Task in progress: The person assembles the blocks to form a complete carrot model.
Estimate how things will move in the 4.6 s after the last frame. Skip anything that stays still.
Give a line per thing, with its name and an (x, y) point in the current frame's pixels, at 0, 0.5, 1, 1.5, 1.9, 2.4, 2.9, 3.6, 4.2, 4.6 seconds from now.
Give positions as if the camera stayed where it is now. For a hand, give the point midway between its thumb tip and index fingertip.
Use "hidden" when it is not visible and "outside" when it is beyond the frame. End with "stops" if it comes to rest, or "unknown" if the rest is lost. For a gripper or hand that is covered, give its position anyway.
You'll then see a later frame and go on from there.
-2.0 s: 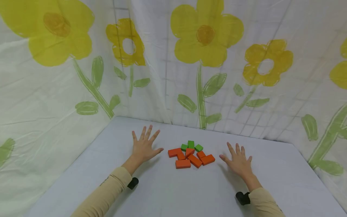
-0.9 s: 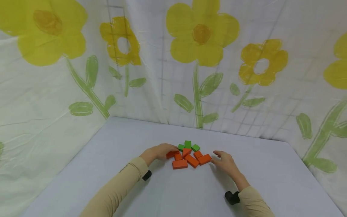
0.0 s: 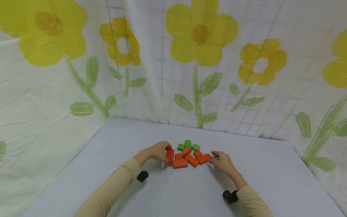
orange rectangular block: (170, 156) (177, 168) (181, 176) stops
orange rectangular block: (204, 159) (204, 159) (204, 158) (204, 158) (207, 158) (203, 166) (197, 175) (191, 179) stops
left hand: (168, 157) (176, 171) (180, 177) (181, 179) (179, 177) stops
right hand: (208, 157) (207, 158) (204, 160) (203, 160) (205, 160) (202, 166) (195, 176) (188, 180) (189, 177) (194, 162)

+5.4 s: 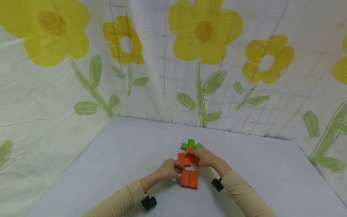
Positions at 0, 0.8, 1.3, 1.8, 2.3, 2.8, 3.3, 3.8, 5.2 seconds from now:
orange rectangular block: (195, 160) (196, 161) (200, 164) (203, 177) (202, 180) stops
small orange square block: (201, 154) (201, 154) (201, 154) (201, 154) (201, 154) (201, 154) (201, 155) (203, 155) (190, 195)
right hand: (193, 160) (194, 162) (198, 165) (200, 178) (199, 181) (201, 167) (201, 155) (202, 156) (187, 196)

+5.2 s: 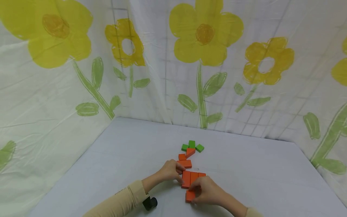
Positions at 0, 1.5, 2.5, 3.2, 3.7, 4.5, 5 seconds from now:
small orange square block: (182, 157) (182, 157) (182, 157) (182, 155) (184, 152) (201, 183) (200, 196)
right hand: (188, 197) (189, 197) (181, 157) (181, 155) (182, 153) (200, 184) (199, 197)

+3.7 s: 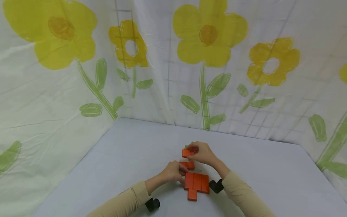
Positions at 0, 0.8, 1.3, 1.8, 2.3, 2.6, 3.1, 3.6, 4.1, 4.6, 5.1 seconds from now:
small orange square block: (187, 153) (204, 185) (203, 198) (202, 196) stops
orange rectangular block: (188, 165) (188, 165) (188, 165) (188, 165) (188, 165) (188, 165) (187, 165) (188, 164) (193, 163) (201, 172) (200, 195)
right hand: (185, 154) (202, 186) (202, 199) (201, 199) (200, 199) (199, 183) (189, 165) (189, 166) (193, 165) (203, 175) (202, 198)

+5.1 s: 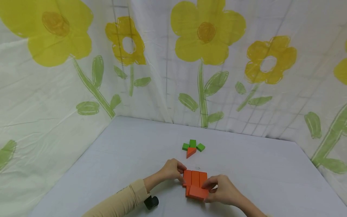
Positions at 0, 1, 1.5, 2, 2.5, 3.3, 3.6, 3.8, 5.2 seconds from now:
orange rectangular block: (198, 193) (195, 205) (194, 202) stops
orange triangular block: (190, 152) (190, 152) (190, 152) (190, 152) (190, 152) (191, 155) (192, 157) (194, 159) (195, 210)
right hand: (200, 195) (196, 208) (196, 206) (195, 199) (194, 155) (192, 156) (194, 158) (196, 161) (195, 211)

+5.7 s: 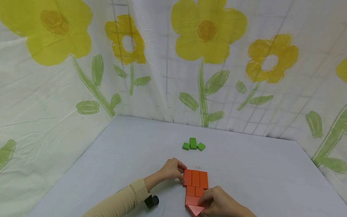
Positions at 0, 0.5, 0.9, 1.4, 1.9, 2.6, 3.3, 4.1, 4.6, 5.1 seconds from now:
green rectangular block: (193, 143) (193, 143) (193, 143) (193, 143) (193, 142) (196, 145) (195, 165) stops
right hand: (195, 210) (196, 211) (203, 181) (196, 151) (192, 148) (198, 148) (199, 166) (197, 166) (201, 152) (202, 144)

